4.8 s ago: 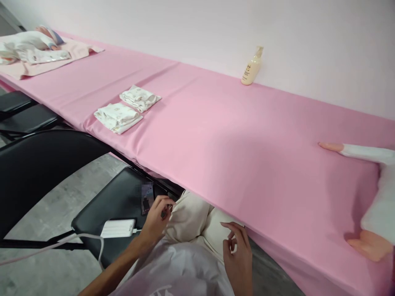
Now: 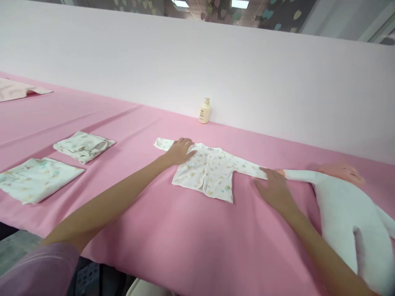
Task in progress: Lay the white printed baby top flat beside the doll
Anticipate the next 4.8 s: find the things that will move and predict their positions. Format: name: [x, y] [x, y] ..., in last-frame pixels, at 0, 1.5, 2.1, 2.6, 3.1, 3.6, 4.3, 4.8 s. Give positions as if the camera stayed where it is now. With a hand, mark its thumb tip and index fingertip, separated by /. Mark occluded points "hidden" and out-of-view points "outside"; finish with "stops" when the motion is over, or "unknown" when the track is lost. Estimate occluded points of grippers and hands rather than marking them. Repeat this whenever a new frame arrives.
white printed baby top: [207, 171] [193, 167] [199, 167] [211, 173] [209, 173] stops
left hand: [194, 150]/[193, 144] [154, 160]/[150, 165] [194, 164]/[193, 164] [217, 157]/[213, 156] [241, 161]/[237, 155] [240, 171]/[236, 157] [189, 145]/[186, 141] [197, 147]/[193, 143]

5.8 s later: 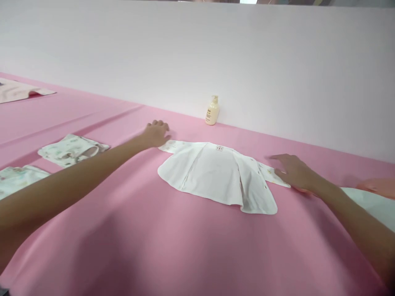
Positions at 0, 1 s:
left hand: [172, 136]/[168, 132] [200, 241]/[196, 213]
right hand: [270, 166]/[267, 158] [249, 254]/[237, 221]

